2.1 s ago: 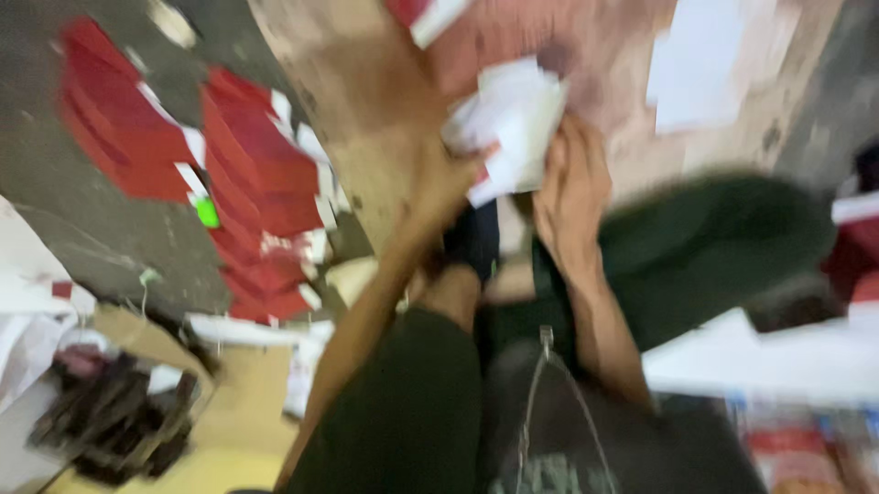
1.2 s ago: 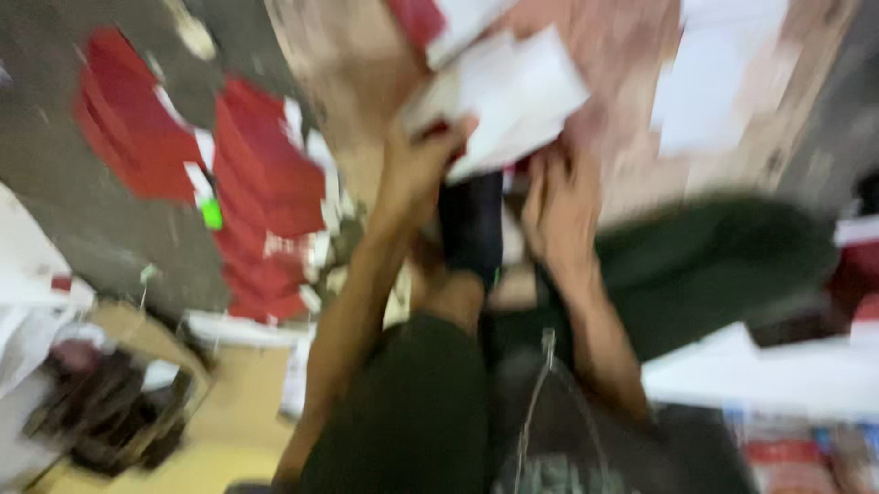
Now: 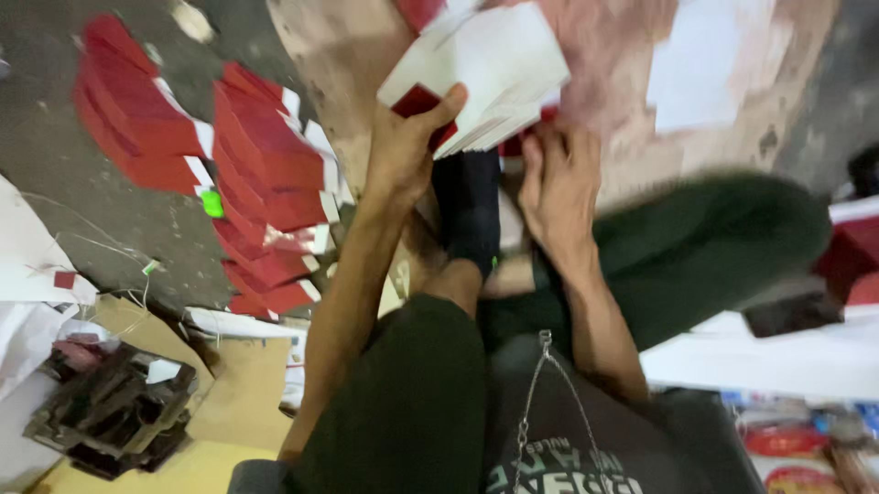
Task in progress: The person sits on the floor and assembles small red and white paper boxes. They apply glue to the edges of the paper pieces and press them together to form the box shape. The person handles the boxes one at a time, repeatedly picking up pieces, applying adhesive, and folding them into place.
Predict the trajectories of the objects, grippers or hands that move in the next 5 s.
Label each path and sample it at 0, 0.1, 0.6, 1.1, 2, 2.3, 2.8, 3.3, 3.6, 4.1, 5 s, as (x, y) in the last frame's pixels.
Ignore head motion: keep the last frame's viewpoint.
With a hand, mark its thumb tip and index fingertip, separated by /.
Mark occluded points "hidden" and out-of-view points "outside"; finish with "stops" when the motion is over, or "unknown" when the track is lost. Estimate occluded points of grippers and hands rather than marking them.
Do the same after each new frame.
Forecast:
stack of flat red and white box blanks: (481, 77) (522, 124) (522, 118) (491, 107) (511, 108) (491, 72) (489, 77) (492, 94) (479, 63) (475, 53) (497, 117)
left hand: (486, 120)/(477, 107) (495, 125)/(485, 111) (481, 150)/(486, 117) (466, 133)/(461, 116) (474, 106)/(455, 75) (469, 101)/(449, 73) (476, 104)/(451, 79) (479, 102)/(454, 83) (478, 115)/(453, 95) (476, 98)/(453, 73) (450, 120)/(440, 100)
right hand: (537, 162)/(551, 142) (542, 146)/(553, 126) (536, 160)/(575, 137) (536, 185)/(542, 166) (536, 121)/(540, 95) (529, 132)/(541, 109) (532, 131)/(542, 109) (531, 142)/(541, 116) (527, 151)/(537, 128) (523, 151)/(535, 118) (529, 136)/(545, 119)

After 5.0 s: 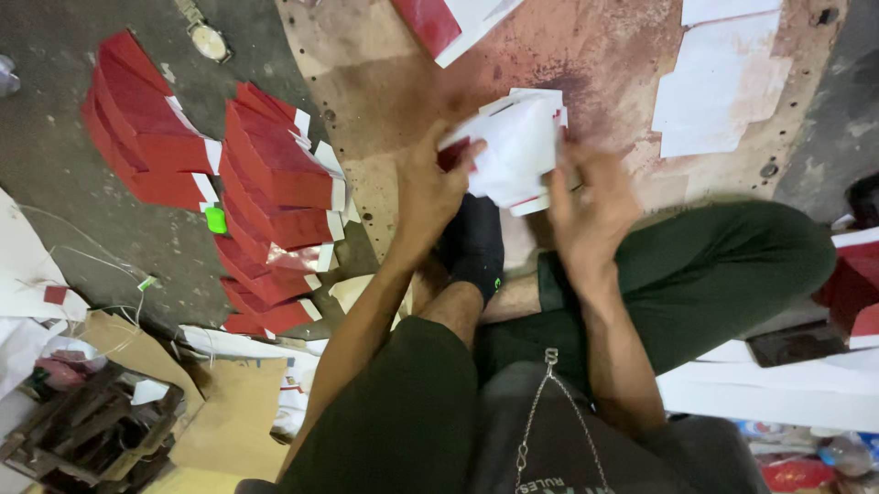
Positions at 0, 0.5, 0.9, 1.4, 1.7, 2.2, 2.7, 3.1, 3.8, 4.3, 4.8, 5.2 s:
stack of flat red and white box blanks: (508, 151) (500, 140) (515, 149) (517, 150) (524, 157) (485, 115) (492, 118) (496, 154) hidden hidden hidden hidden
stack of flat red and white box blanks: (456, 22) (456, 22) (456, 22) (456, 22) (456, 22) (456, 22) (456, 22) (456, 22) (456, 22) (456, 22) (371, 11) (375, 85)
left hand: (464, 152)/(455, 134) (486, 145)/(457, 114) (490, 145)/(474, 112) (489, 131)/(470, 108) (497, 128)/(473, 106) (491, 136)/(477, 124) (477, 145)/(469, 124) (497, 147)/(476, 137) (508, 163)/(515, 127) (519, 197)/(522, 135) (457, 39)/(433, 17) (473, 108)/(469, 87)
right hand: (539, 169)/(554, 154) (545, 181)/(555, 161) (535, 179)/(552, 148) (549, 180)/(554, 152) (546, 181)/(555, 157) (548, 185)/(562, 163) (525, 196)/(542, 181) (536, 186)/(549, 164) (548, 186)/(542, 153) (558, 71)/(566, 51) (497, 18)/outside (556, 112)/(548, 86)

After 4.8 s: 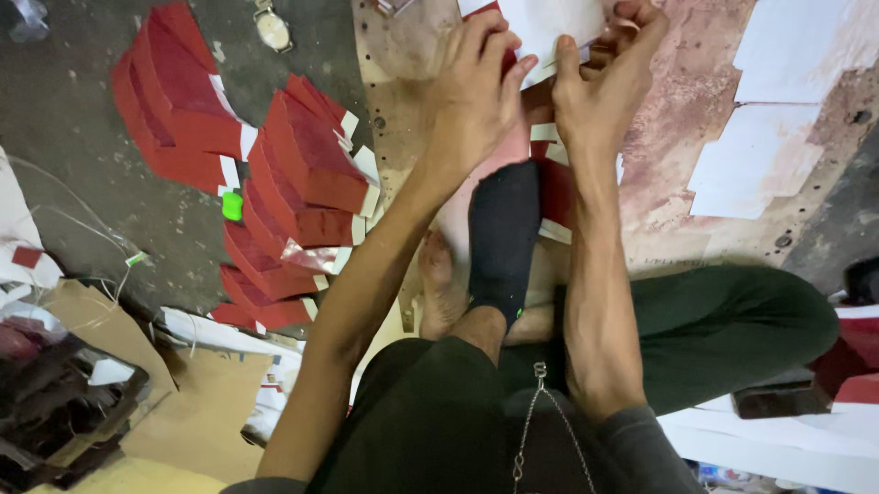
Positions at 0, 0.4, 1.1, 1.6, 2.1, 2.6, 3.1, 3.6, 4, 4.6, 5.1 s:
stack of flat red and white box blanks: (538, 33) (543, 106) (606, 209) (572, 165) (604, 208) (614, 187) (584, 181) (565, 156) (601, 191) (583, 135) (603, 173)
left hand: (524, 56)/(505, 31) (534, 126)/(529, 104) (513, 193)/(521, 161) (488, 169)/(496, 133) (519, 178)/(521, 150) (524, 168)/(523, 140) (518, 183)/(514, 154) (510, 179)/(509, 148) (518, 169)/(511, 139) (508, 161)/(503, 141) (518, 172)/(515, 143)
right hand: (568, 43)/(627, 13) (612, 141)/(616, 117) (561, 190)/(578, 181) (571, 254)/(584, 219) (596, 200)/(591, 179) (598, 189)/(602, 167) (581, 204)/(599, 180) (566, 207)/(585, 181) (574, 189)/(598, 161) (566, 204)/(587, 184) (570, 199)/(594, 182)

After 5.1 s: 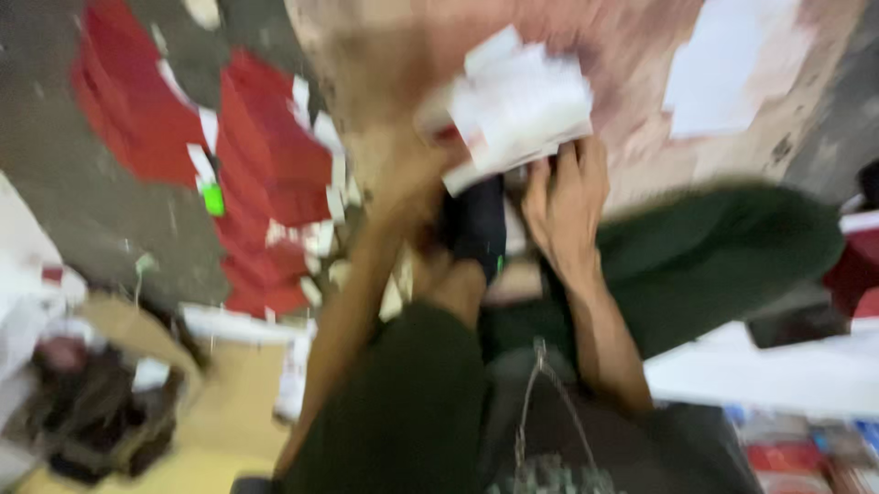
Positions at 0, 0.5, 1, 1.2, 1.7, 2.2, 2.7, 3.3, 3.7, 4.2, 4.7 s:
stack of flat red and white box blanks: (511, 121) (509, 129) (507, 145) (497, 110) (503, 110) (502, 136) (504, 140) (507, 123) (502, 132) (507, 124) (500, 115)
left hand: (479, 136)/(474, 106) (477, 139)/(470, 112) (479, 132)/(471, 103) (471, 133)/(465, 106) (468, 127)/(462, 100) (477, 128)/(461, 101) (487, 113)/(473, 85) (492, 109)/(469, 70) (484, 110)/(466, 78) stops
right hand: (535, 158)/(558, 136) (533, 164)/(553, 141) (532, 164)/(548, 133) (525, 165)/(544, 138) (530, 162)/(551, 140) (529, 155)/(550, 128) (525, 158)/(546, 121) (520, 145)/(554, 99) (534, 155)/(546, 122) stops

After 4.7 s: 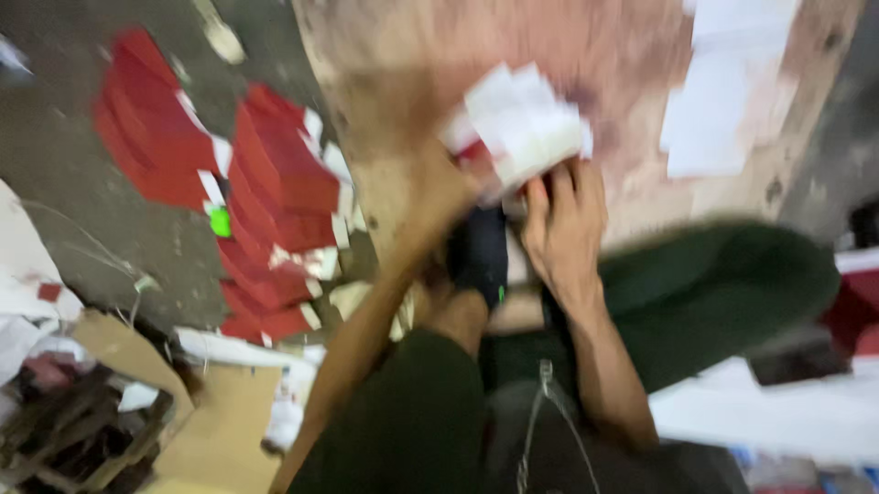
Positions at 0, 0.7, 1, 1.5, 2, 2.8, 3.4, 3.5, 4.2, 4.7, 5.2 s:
stack of flat red and white box blanks: (511, 140) (499, 98) (485, 99) (506, 110) (514, 139) (458, 120) (475, 137) (461, 127) (528, 166) hidden hidden
pile of folded red box blanks: (536, 104) (536, 104) (536, 104) (536, 104) (536, 104) (536, 104) (536, 104) (536, 104) (536, 104) (513, 151) (522, 158)
left hand: (497, 130)/(484, 99) (499, 127)/(489, 99) (491, 123)/(482, 98) (499, 148)/(488, 124) (494, 140)/(482, 124) (489, 130)/(475, 122) (485, 140)/(472, 129) (471, 138)/(469, 129) (527, 161)/(500, 131) (531, 170)/(535, 123) (531, 192)/(520, 90)
right hand: (539, 181)/(556, 148) (532, 190)/(551, 157) (538, 184)/(554, 158) (530, 198)/(547, 167) (541, 191)/(560, 157) (543, 182)/(549, 163) (541, 172)/(563, 150) (542, 167)/(569, 146) (564, 180)/(565, 158) (539, 174)/(549, 120) (573, 173)/(625, 144)

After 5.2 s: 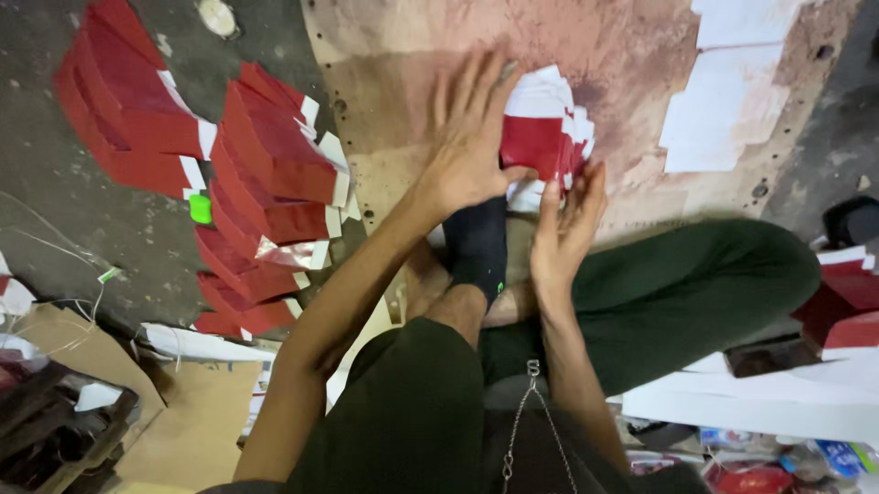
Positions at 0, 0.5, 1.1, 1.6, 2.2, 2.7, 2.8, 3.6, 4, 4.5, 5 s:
pile of folded red box blanks: (538, 140) (531, 144) (543, 120) (559, 149) (581, 138) (586, 100) (595, 94) (563, 98) (542, 115) (546, 109) (559, 65)
left hand: (533, 178)/(527, 74) (540, 168)/(557, 78) (531, 144)/(535, 133) (547, 145)/(555, 107) (573, 175)/(565, 64) (529, 161)/(557, 63) (526, 147)/(554, 71) (510, 137)/(523, 72) (527, 147)/(521, 51) (550, 124)/(510, 22) (520, 92)/(521, 54)
right hand: (578, 160)/(630, 131) (545, 160)/(589, 109) (552, 136)/(592, 80) (617, 99)/(602, 77) (706, 168)/(660, 57) (522, 219)/(567, 121) (528, 200)/(584, 117) (533, 148)/(592, 69) (558, 156)/(598, 43) (652, 114)/(666, 4) (514, 154)/(554, 97)

